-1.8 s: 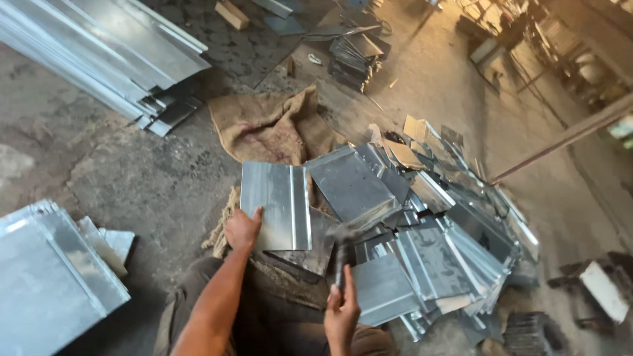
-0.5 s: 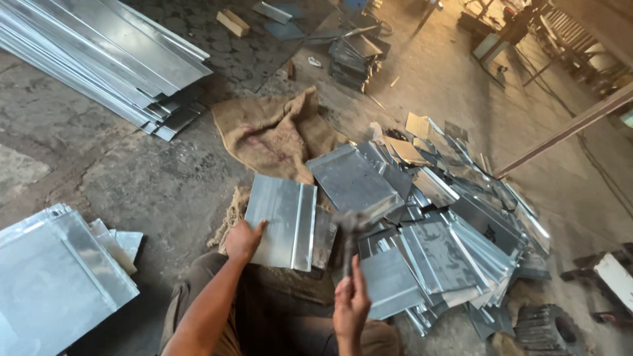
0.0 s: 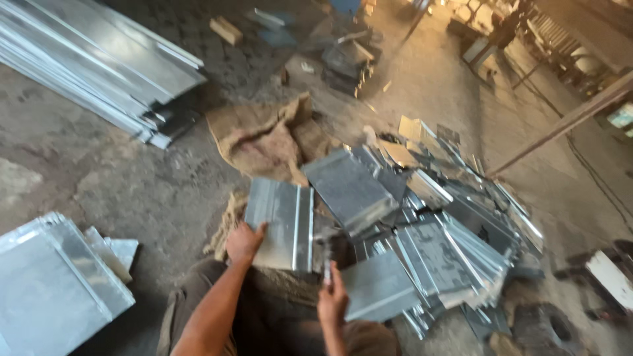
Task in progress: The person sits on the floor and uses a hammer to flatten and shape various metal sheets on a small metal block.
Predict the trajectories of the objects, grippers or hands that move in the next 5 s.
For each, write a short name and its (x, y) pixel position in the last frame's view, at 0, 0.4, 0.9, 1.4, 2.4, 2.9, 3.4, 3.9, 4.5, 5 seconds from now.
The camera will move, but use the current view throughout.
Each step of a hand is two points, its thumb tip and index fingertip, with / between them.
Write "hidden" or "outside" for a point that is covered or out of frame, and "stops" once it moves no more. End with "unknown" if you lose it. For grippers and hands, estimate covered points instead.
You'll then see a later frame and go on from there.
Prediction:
hammer: (330, 259) (371, 238) (366, 230) (355, 239) (330, 255) (327, 252) (350, 231) (357, 233) (349, 235) (337, 237)
ribbed metal sheet with logo on one side: (280, 223) (278, 229) (282, 238) (281, 238) (282, 250) (281, 255) (286, 263) (285, 271) (283, 280) (285, 278)
left hand: (264, 221)/(245, 229) (263, 231)/(243, 240) (266, 239)/(248, 247) (267, 238)/(249, 246) (268, 247)/(249, 254) (266, 255)/(249, 262) (269, 264)/(252, 270) (268, 268)/(250, 275) (265, 280)/(247, 288) (266, 279)/(248, 287)
right hand: (327, 279)/(335, 258) (351, 271)/(369, 255) (351, 271)/(365, 252) (346, 273)/(358, 254) (330, 268)/(336, 250) (329, 266)/(338, 246) (336, 262)/(348, 245) (345, 264)/(358, 247) (339, 265)/(349, 250) (331, 264)/(340, 247)

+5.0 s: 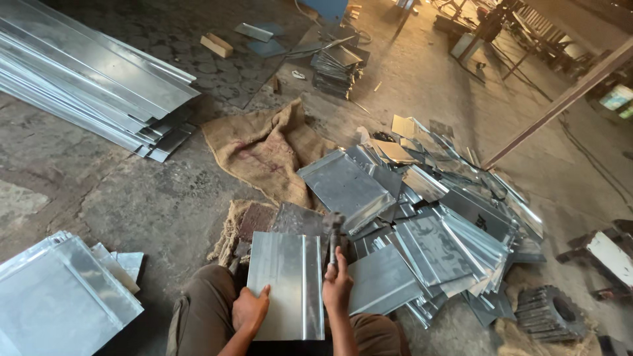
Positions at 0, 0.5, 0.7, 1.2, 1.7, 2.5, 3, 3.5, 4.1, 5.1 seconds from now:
hammer: (333, 240) (329, 259) (363, 234) (333, 248) (325, 249) (362, 235) (344, 235) (336, 250) (347, 247) (354, 232)
ribbed metal sheet with logo on one side: (286, 285) (284, 283) (286, 282) (286, 278) (284, 281) (286, 276) (285, 272) (280, 271) (278, 266) (283, 245)
left hand: (267, 287)/(251, 296) (266, 284)/(250, 291) (268, 282)/(253, 290) (269, 281)/(253, 289) (267, 282)/(250, 290) (269, 278)/(252, 285) (269, 273)/(251, 280) (264, 269)/(248, 275) (260, 265)/(242, 270) (296, 230)/(295, 212)
right hand: (330, 267)/(337, 250) (330, 271)/(329, 279) (356, 261)/(348, 265) (334, 264)/(334, 270) (328, 260)/(334, 257) (354, 266)/(360, 257) (342, 267)/(346, 257) (336, 272)/(343, 261) (340, 278)/(346, 272) (342, 251)/(361, 234)

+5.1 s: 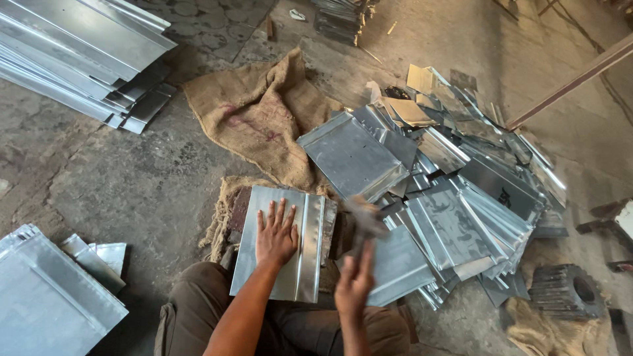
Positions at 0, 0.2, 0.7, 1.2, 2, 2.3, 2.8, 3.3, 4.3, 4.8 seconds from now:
hammer: (363, 234) (340, 249) (339, 248) (333, 247) (330, 248) (384, 237) (376, 231) (374, 238) (392, 253) (418, 264)
ribbed metal sheet with logo on one side: (280, 243) (279, 246) (280, 240) (278, 234) (282, 227) (283, 229) (282, 225) (281, 224) (284, 210) (284, 210)
right hand: (349, 258)/(371, 238) (338, 263)/(347, 241) (336, 266)/(348, 245) (330, 258)/(339, 244) (332, 260)/(342, 244) (364, 273)/(386, 254) (359, 269)/(378, 248) (357, 274)/(375, 255) (362, 269)/(380, 256) (379, 287)/(415, 272)

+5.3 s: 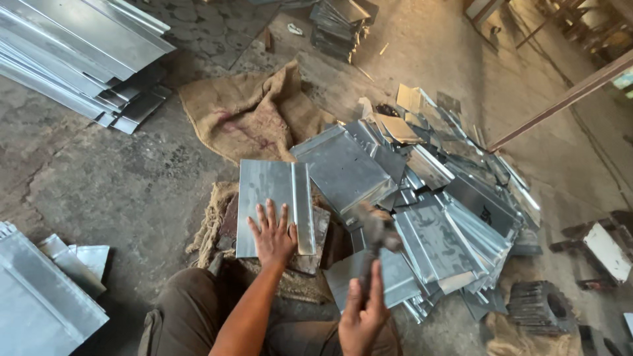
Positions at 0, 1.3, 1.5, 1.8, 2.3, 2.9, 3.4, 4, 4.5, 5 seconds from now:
hammer: (371, 250) (359, 261) (329, 271) (338, 261) (331, 270) (319, 279) (339, 277) (337, 270) (328, 267) (336, 280)
ribbed metal sheet with logo on one side: (276, 209) (276, 207) (274, 210) (274, 205) (272, 206) (273, 205) (272, 231) (274, 257) (274, 260) (278, 265)
left hand: (292, 225)/(283, 205) (294, 224)/(286, 203) (294, 227)/(286, 205) (294, 222)/(285, 201) (292, 224)/(283, 203) (291, 224)/(283, 203) (290, 253)/(283, 230) (260, 269)/(229, 257) (261, 274)/(231, 265) (253, 268)/(237, 264)
right hand: (355, 286)/(376, 266) (341, 286)/(362, 272) (325, 292)/(338, 273) (329, 290)/(342, 271) (324, 295)/(335, 276) (316, 300)/(326, 280) (336, 300)/(348, 284) (334, 300)/(345, 282) (326, 299)/(334, 282) (334, 301)/(333, 294)

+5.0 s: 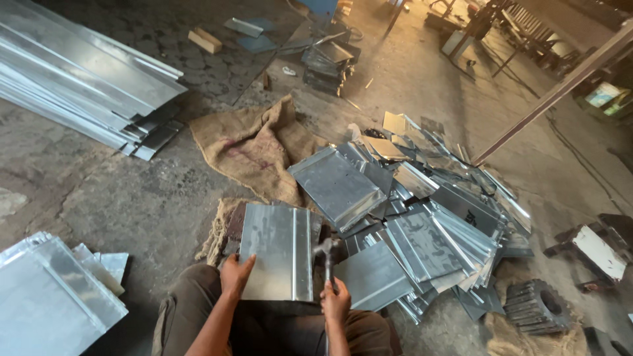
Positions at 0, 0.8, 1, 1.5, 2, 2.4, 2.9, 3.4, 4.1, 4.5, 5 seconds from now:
hammer: (328, 263) (364, 287) (366, 290) (362, 278) (331, 238) (324, 231) (326, 242) (331, 237) (317, 251) (312, 248) (316, 238)
ribbed metal sheet with logo on one side: (277, 252) (294, 264) (291, 262) (280, 251) (265, 252) (267, 258) (269, 259) (269, 268) (269, 278) stops
left hand: (255, 253)/(242, 253) (251, 264)/(261, 254) (234, 253)/(227, 243) (265, 264)/(254, 261) (250, 268)/(232, 264) (253, 276)/(234, 274) (254, 276)/(236, 277) (253, 283)/(234, 282) (252, 289)/(233, 287) stops
right hand: (327, 281)/(327, 276) (356, 291)/(356, 296) (354, 291)/(355, 295) (348, 285)/(357, 281) (326, 267)/(338, 251) (320, 252)/(317, 261) (324, 267)/(322, 275) (326, 261)/(328, 250) (319, 270)/(323, 256) (313, 270)/(318, 250) (315, 263)/(319, 245)

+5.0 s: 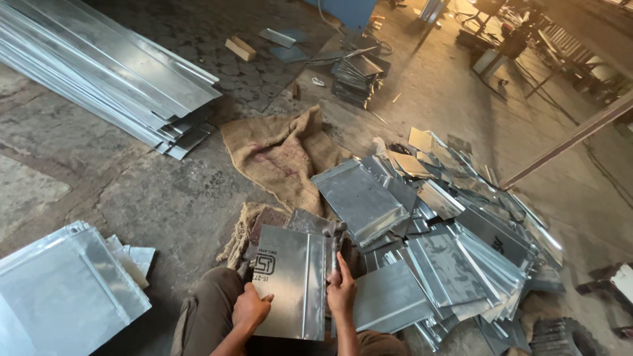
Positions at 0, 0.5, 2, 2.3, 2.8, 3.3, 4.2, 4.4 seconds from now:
hammer: (335, 248) (362, 253) (354, 261) (339, 263) (328, 256) (343, 261) (342, 286) (356, 293)
ribbed metal sheet with logo on one side: (289, 282) (294, 253) (292, 235) (292, 227) (286, 221) (291, 217) (289, 226) (292, 239)
left hand: (271, 296)/(252, 293) (277, 262)/(261, 261) (274, 243)/(258, 245) (275, 238)/(259, 240) (272, 233)/(254, 235) (277, 229)/(260, 232) (274, 236)/(257, 239) (279, 250)/(261, 253)
right hand: (334, 274)/(338, 256) (355, 283)/(368, 263) (345, 293)/(357, 274) (337, 286)/(345, 269) (327, 281)/(340, 259) (340, 283)/(351, 265) (328, 303)/(342, 289) (348, 302)/(355, 300)

